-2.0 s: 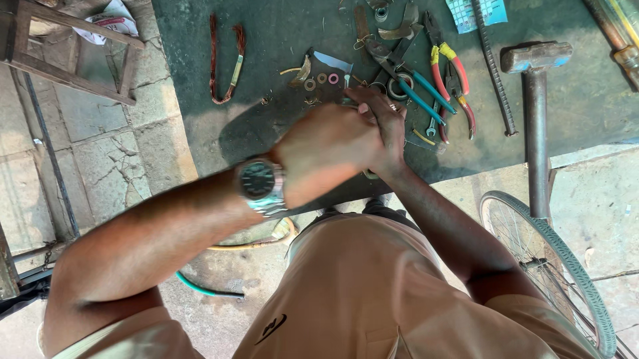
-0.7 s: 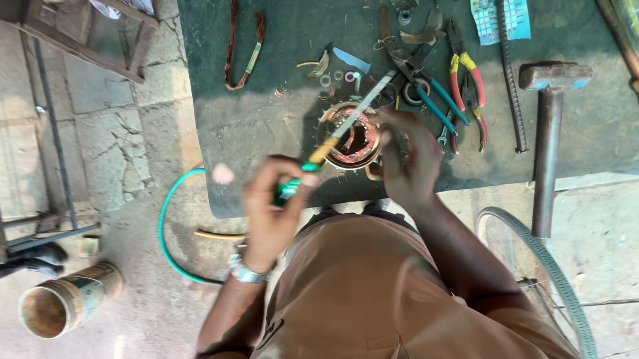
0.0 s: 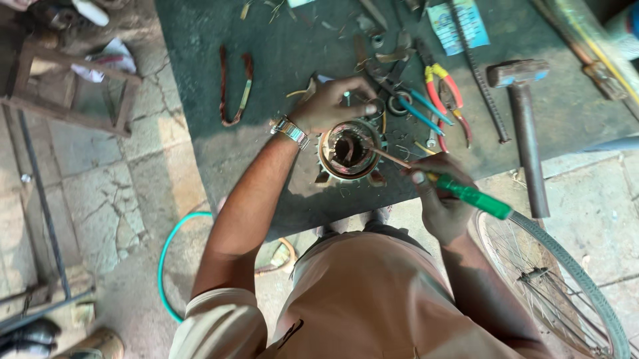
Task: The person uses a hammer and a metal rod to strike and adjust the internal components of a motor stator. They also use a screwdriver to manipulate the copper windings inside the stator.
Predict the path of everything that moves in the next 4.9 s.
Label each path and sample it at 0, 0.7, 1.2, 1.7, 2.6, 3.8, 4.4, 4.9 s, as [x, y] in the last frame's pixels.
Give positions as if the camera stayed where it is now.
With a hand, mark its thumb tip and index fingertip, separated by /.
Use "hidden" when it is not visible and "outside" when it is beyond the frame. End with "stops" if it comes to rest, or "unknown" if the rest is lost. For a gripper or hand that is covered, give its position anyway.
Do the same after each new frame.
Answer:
teal motor stator with copper windings: [349, 150] [334, 150] [324, 162] [324, 167] [336, 164] [344, 159] [349, 158] [353, 154]
green-handled screwdriver: [434, 178] [395, 202] [400, 189] [382, 191] [384, 192] [385, 196] [389, 197] [392, 191]
left hand: [371, 104]/[373, 94] [290, 114]/[294, 129] [280, 135]/[283, 149] [281, 145]/[284, 161] [296, 147]/[282, 165] [302, 152]/[287, 164] [306, 152]/[293, 163] [315, 152]/[299, 163]
right hand: [413, 171]/[414, 167] [382, 201]/[383, 191] [380, 190]/[385, 181] [364, 191]/[365, 183] [369, 190]/[369, 187] [382, 193]/[379, 190] [385, 191]/[383, 192] [393, 185]/[387, 185]

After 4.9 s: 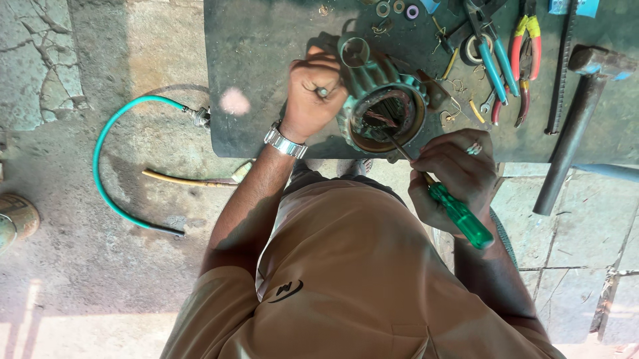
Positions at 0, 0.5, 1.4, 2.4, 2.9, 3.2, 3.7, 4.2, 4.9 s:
teal motor stator with copper windings: [381, 108] [393, 119] [372, 134] [400, 85] [377, 66] [365, 70] [379, 68] [398, 68] [403, 44]
green-handled screwdriver: [429, 182] [461, 207] [432, 131] [455, 90] [493, 42] [482, 33] stops
left hand: [340, 87]/[316, 93] [357, 94]/[331, 94] [390, 64]/[380, 79] outside [393, 92]/[391, 73] [371, 101]/[377, 78] [406, 96]/[410, 61] [427, 93]/[441, 54] [404, 76]/[420, 50]
right hand: [421, 168]/[419, 168] [442, 190]/[443, 188] [409, 136]/[412, 117] [429, 72]/[437, 64] [488, 58]/[483, 28] [401, 128]/[395, 113] [392, 109]/[403, 87] [405, 123]/[407, 114] [417, 91]/[445, 69]

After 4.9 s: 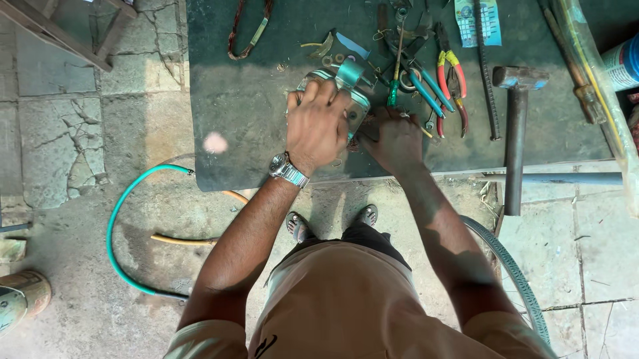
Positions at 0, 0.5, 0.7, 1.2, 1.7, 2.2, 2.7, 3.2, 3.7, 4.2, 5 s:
teal motor stator with copper windings: [334, 103] [328, 128] [335, 124] [354, 112] [352, 121] [336, 121] [330, 116] [331, 113] [335, 112] [349, 113] [358, 107]
ribbed metal rod: [485, 68] [485, 68] [485, 68] [485, 68] [479, 67] [454, 164] [412, 175] [407, 154] [396, 148] [408, 152] [422, 160]
left hand: [339, 123]/[344, 102] [358, 102]/[356, 92] [357, 102]/[351, 96] [370, 128]/[361, 93] [363, 137]/[359, 107] [333, 135]/[335, 100] [328, 109]/[331, 82] [327, 104]/[328, 78] [331, 104]/[330, 79] [360, 128]/[358, 99] [390, 157]/[394, 143]
right hand: [362, 136]/[377, 115] [353, 136]/[359, 128] [356, 135]/[362, 136] [428, 105]/[439, 92] [479, 119]/[487, 109] [464, 195]/[462, 192] [446, 216]/[443, 204] [423, 191]/[415, 174] [408, 193]/[398, 164] [409, 175]/[413, 176] [425, 181]/[422, 180]

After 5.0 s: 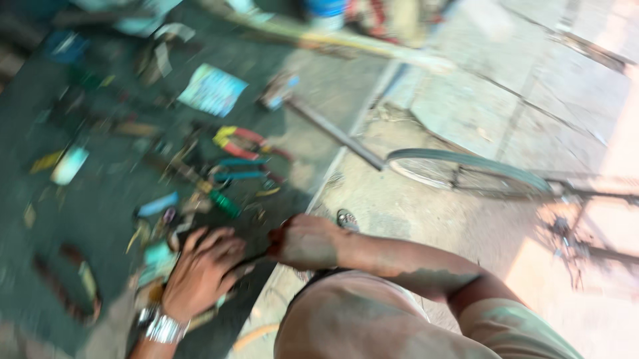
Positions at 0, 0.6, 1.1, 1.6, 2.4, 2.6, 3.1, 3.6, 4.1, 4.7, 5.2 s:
teal motor stator with copper windings: [175, 284] [177, 272] [174, 260] [163, 264] [185, 264] [184, 265] [181, 262] [178, 264] [176, 260] [178, 257] [180, 264]
ribbed metal rod: [255, 259] [260, 240] [260, 228] [250, 224] [268, 211] [265, 210] [262, 204] [256, 204] [255, 201] [255, 202] [257, 210]
metal-handled sledgehammer: [318, 120] [318, 120] [310, 114] [304, 148] [357, 208] [370, 201] [357, 203] [352, 205] [439, 133] [318, 151] [308, 167]
left hand: [244, 271]/[238, 255] [245, 258]/[240, 240] [228, 257]/[229, 236] [224, 246]/[222, 232] [249, 232]/[240, 225] [246, 232]/[235, 229] [243, 229]/[232, 228] [239, 226]/[228, 226] [238, 227]/[226, 228] [233, 229]/[224, 226] [252, 224]/[237, 218]
right hand: [283, 257]/[280, 257] [270, 227]/[260, 222] [296, 135]/[307, 101] [307, 150]/[302, 146] [356, 206]/[348, 212] [372, 196]/[362, 202] [354, 202]/[345, 210] [349, 207]/[344, 215] [447, 149]/[428, 141] [306, 162]/[309, 163] [289, 171]/[293, 175]

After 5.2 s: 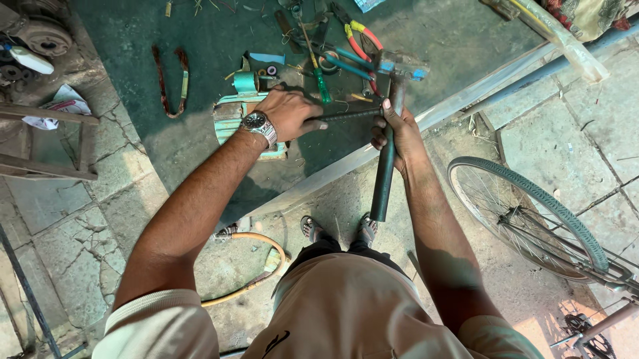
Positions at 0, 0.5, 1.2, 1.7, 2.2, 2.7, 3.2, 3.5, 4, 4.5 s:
ribbed metal rod: [334, 118] [330, 116] [329, 115] [326, 112] [322, 111] [317, 109] [319, 109] [314, 109] [315, 111] [321, 114]
metal-handled sledgehammer: [391, 122] [497, 146] [497, 157] [483, 159] [416, 187] [403, 166] [407, 156] [393, 155] [411, 155] [394, 167]
left hand: [323, 128]/[312, 117] [319, 127]/[311, 116] [310, 129]/[308, 117] [306, 126]/[300, 117] [302, 123]/[296, 116] [297, 125]/[292, 116] [292, 125]/[288, 115] [293, 126]/[287, 117] [307, 120]/[299, 110] [311, 124]/[305, 114]
right hand: [387, 99]/[386, 107] [507, 141]/[483, 135] [511, 151]/[482, 158] [491, 149]/[472, 148] [415, 169]/[404, 181] [401, 151]/[391, 163] [429, 135]/[414, 144] [391, 140]/[383, 151] [413, 136]/[400, 142] [392, 143]/[380, 155]

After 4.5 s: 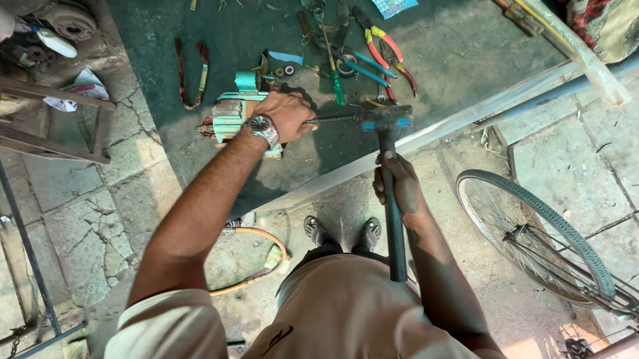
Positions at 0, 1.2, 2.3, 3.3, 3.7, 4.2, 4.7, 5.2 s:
ribbed metal rod: [321, 120] [319, 121] [326, 123] [327, 124] [321, 127] [317, 132] [311, 129] [313, 106]
metal-handled sledgehammer: [389, 177] [433, 163] [375, 183] [439, 165] [397, 174] [363, 183] [363, 178] [368, 152]
left hand: [310, 129]/[305, 119] [314, 131]/[310, 123] [319, 134]/[314, 122] [314, 132]/[310, 124] [307, 133]/[301, 131] [304, 140]/[303, 128] [283, 154]/[298, 120] [298, 126]/[303, 102]
right hand: [389, 153]/[377, 164] [445, 141]/[425, 145] [372, 163]/[366, 175] [442, 152]/[425, 162] [402, 157]/[393, 167] [354, 169]/[353, 179] [351, 171]/[353, 173] [358, 146]/[358, 148]

